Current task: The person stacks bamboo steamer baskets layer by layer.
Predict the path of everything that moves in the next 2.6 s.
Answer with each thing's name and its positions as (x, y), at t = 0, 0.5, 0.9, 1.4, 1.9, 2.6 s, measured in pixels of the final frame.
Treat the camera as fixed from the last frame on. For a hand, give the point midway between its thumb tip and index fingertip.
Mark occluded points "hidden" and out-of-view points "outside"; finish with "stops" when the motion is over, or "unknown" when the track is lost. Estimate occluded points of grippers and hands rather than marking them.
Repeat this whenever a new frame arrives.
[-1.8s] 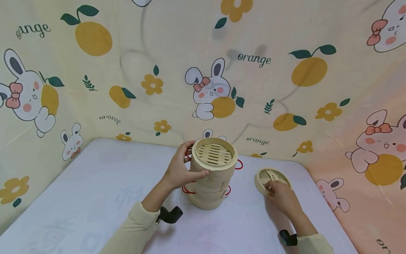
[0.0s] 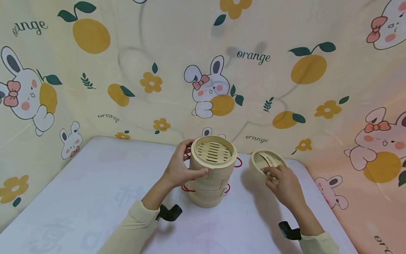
round bamboo steamer lid: (268, 166) (269, 156) (266, 149) (257, 140) (240, 136) (220, 142)
right hand: (270, 176) (271, 167) (269, 162) (262, 155) (247, 153) (227, 158)

